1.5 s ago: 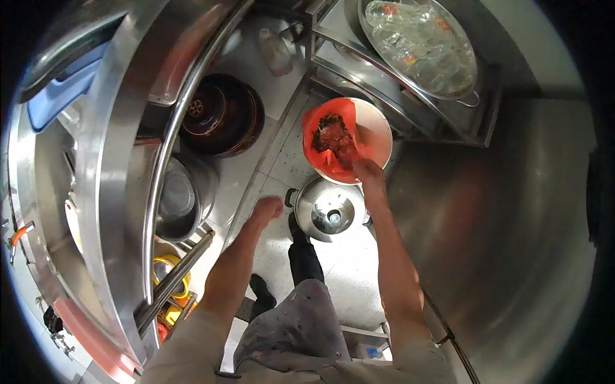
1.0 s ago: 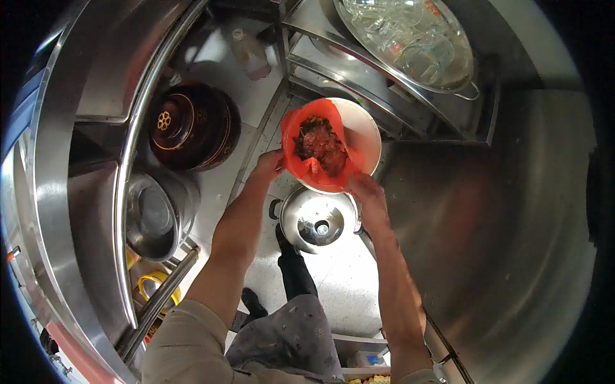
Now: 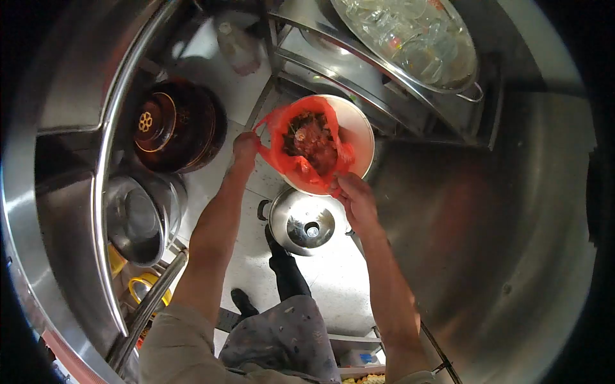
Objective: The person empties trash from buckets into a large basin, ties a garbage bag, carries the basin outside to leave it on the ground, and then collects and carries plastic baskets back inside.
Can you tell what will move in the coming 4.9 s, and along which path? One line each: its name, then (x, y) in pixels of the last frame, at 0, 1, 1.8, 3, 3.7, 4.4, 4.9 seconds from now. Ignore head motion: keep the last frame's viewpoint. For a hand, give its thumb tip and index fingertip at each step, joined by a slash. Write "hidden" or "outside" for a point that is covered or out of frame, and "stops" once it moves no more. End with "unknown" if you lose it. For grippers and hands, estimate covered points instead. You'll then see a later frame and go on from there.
red plastic garbage bag: (307, 144) (360, 196) outside outside outside outside outside
left hand: (261, 135)/(263, 134) (475, 265)/(500, 191) unknown
right hand: (341, 178)/(337, 176) (559, 236)/(493, 155) unknown

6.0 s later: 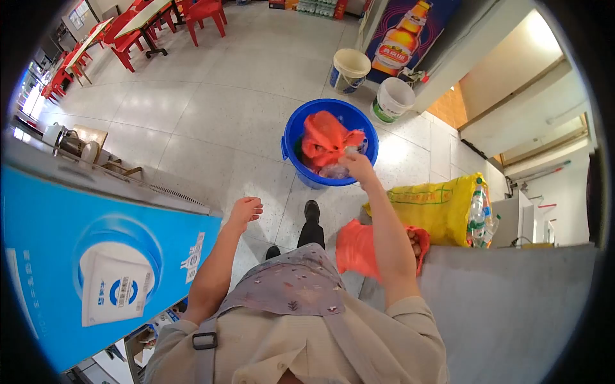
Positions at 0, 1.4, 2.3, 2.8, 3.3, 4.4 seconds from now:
red plastic garbage bag: (327, 139) (311, 146) (319, 139) (311, 132) (217, 106) (116, 75)
large blue plastic bucket: (330, 144) (325, 147) (330, 142) (322, 133) (238, 106) (129, 72)
left hand: (259, 199)/(260, 200) (270, 164)/(272, 174) (290, 134)/(290, 140) (274, 114)/(275, 126) (185, 97)/(186, 109) (95, 79)/(96, 87)
right hand: (341, 161)/(341, 161) (382, 146)/(373, 155) (372, 126)/(372, 130) (363, 110)/(367, 117) (272, 57)/(279, 62) (134, 29)/(137, 30)

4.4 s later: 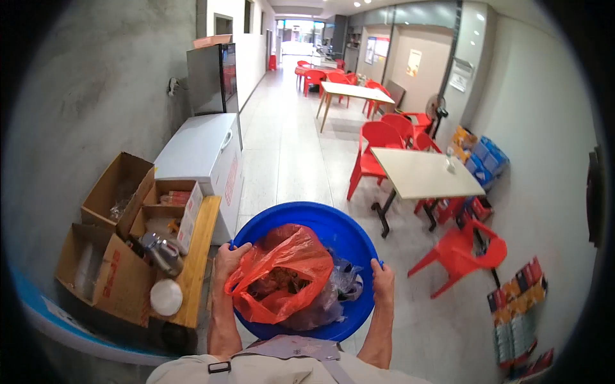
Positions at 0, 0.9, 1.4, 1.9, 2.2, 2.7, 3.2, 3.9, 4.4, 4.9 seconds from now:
red plastic garbage bag: (281, 275) (289, 147) (284, 118) (273, 98) (272, 97) (277, 92) (279, 88) (276, 87) stops
large blue plastic bucket: (305, 273) (304, 133) (295, 106) (281, 88) (280, 88) (284, 84) (286, 80) (283, 80) stops
left hand: (248, 245)/(239, 251) (271, 128)/(268, 134) (269, 103)/(267, 107) (262, 86)/(259, 89) (261, 85)/(259, 88) (266, 82)/(264, 85) (269, 77)/(266, 80) stops
right hand: (377, 252)/(377, 263) (333, 122)/(335, 128) (318, 100)/(320, 103) (300, 83)/(301, 86) (299, 82)/(301, 85) (301, 80)/(303, 82) (303, 77)/(304, 79) (296, 77)/(298, 80) stops

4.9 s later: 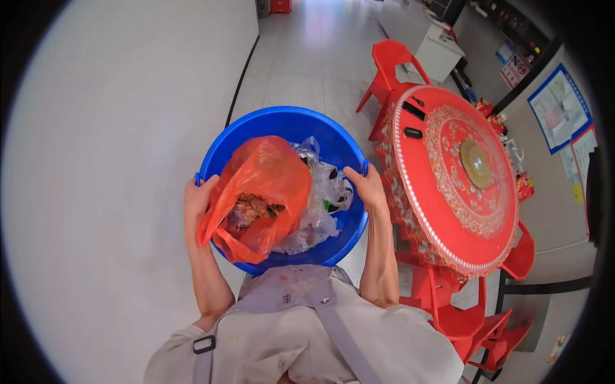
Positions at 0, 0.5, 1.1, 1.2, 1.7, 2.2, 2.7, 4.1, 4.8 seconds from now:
red plastic garbage bag: (257, 198) (264, 155) (279, 121) (283, 113) (295, 97) (301, 78) (307, 56) (317, 37) (318, 27)
large blue plastic bucket: (283, 190) (288, 152) (301, 120) (304, 111) (314, 97) (318, 77) (323, 58) (330, 39) (329, 28)
left hand: (214, 177)/(206, 185) (230, 131)/(222, 140) (249, 102)/(240, 108) (254, 92)/(245, 98) (270, 76)/(262, 81) (273, 62)/(265, 68) (285, 41)/(279, 46) (297, 29)/(291, 34) (300, 17)/(296, 21)
right hand: (346, 169)/(355, 167) (344, 146)/(356, 143) (353, 114)/(360, 118) (354, 108)/(361, 113) (363, 97)/(369, 101) (364, 74)/(369, 79) (365, 59)/(369, 64) (363, 38)/(368, 45) (360, 30)/(364, 34)

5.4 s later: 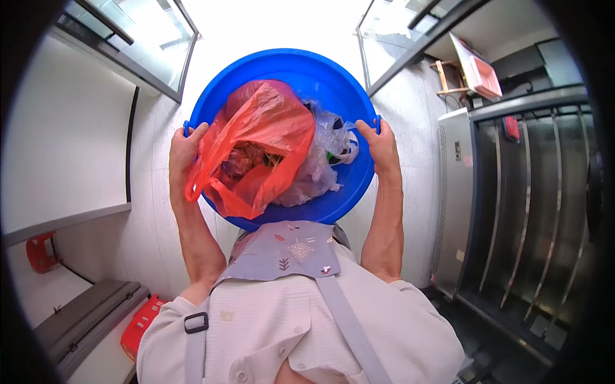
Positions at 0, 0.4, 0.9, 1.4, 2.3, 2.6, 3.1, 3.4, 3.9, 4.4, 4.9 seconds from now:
red plastic garbage bag: (254, 149) (246, 156) (278, 135) (265, 136) (363, 31) (366, 12) (367, 4) (365, 6) (361, 13) (366, 16) (366, 16)
large blue plastic bucket: (282, 140) (277, 146) (297, 132) (290, 135) (358, 65) (368, 35) (366, 24) (362, 23) (356, 29) stops
left hand: (204, 124)/(201, 131) (196, 133)/(192, 140) (245, 111)/(237, 120) (224, 111)/(218, 119) outside outside outside outside (360, 1)/(353, 2) (379, 15)/(376, 15) (389, 33)/(386, 33)
right hand: (360, 120)/(367, 118) (350, 133)/(357, 129) (375, 116)/(377, 115) (366, 117)/(368, 113) (474, 35)/(471, 38) (423, 8)/(423, 12) (412, 1)/(413, 6) (400, 2)/(400, 6) (391, 9)/(394, 10) (414, 47)/(414, 52) (401, 68)/(399, 70)

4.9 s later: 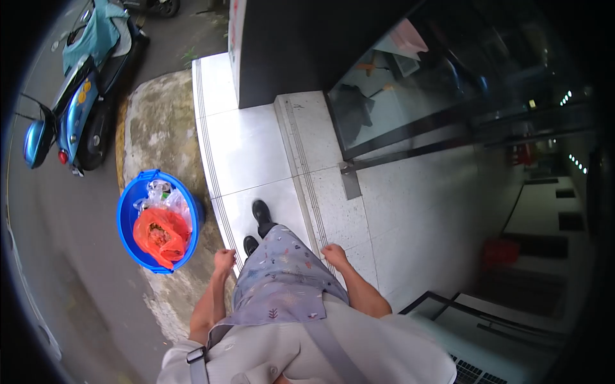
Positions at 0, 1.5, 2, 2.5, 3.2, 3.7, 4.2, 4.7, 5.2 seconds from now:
pink plastic basket: (407, 37) (407, 37) (407, 37) (407, 37) (407, 37) (407, 37) (407, 37) (406, 38) (420, 48)
left hand: (234, 250)/(234, 253) (451, 176)/(448, 174) (470, 182)/(468, 183) (478, 158)/(478, 159) (477, 116)/(475, 116) (464, 94)/(463, 97) (423, 78)/(420, 79) (398, 83)/(397, 86) (429, 102)/(427, 105)
right hand: (322, 250)/(323, 251) (464, 260)/(463, 262) (476, 226)/(475, 228) (491, 182)/(491, 184) (487, 132)/(488, 133) (478, 93)/(477, 94) (459, 77)/(457, 78) (423, 46)/(420, 46) (439, 57)/(434, 58)

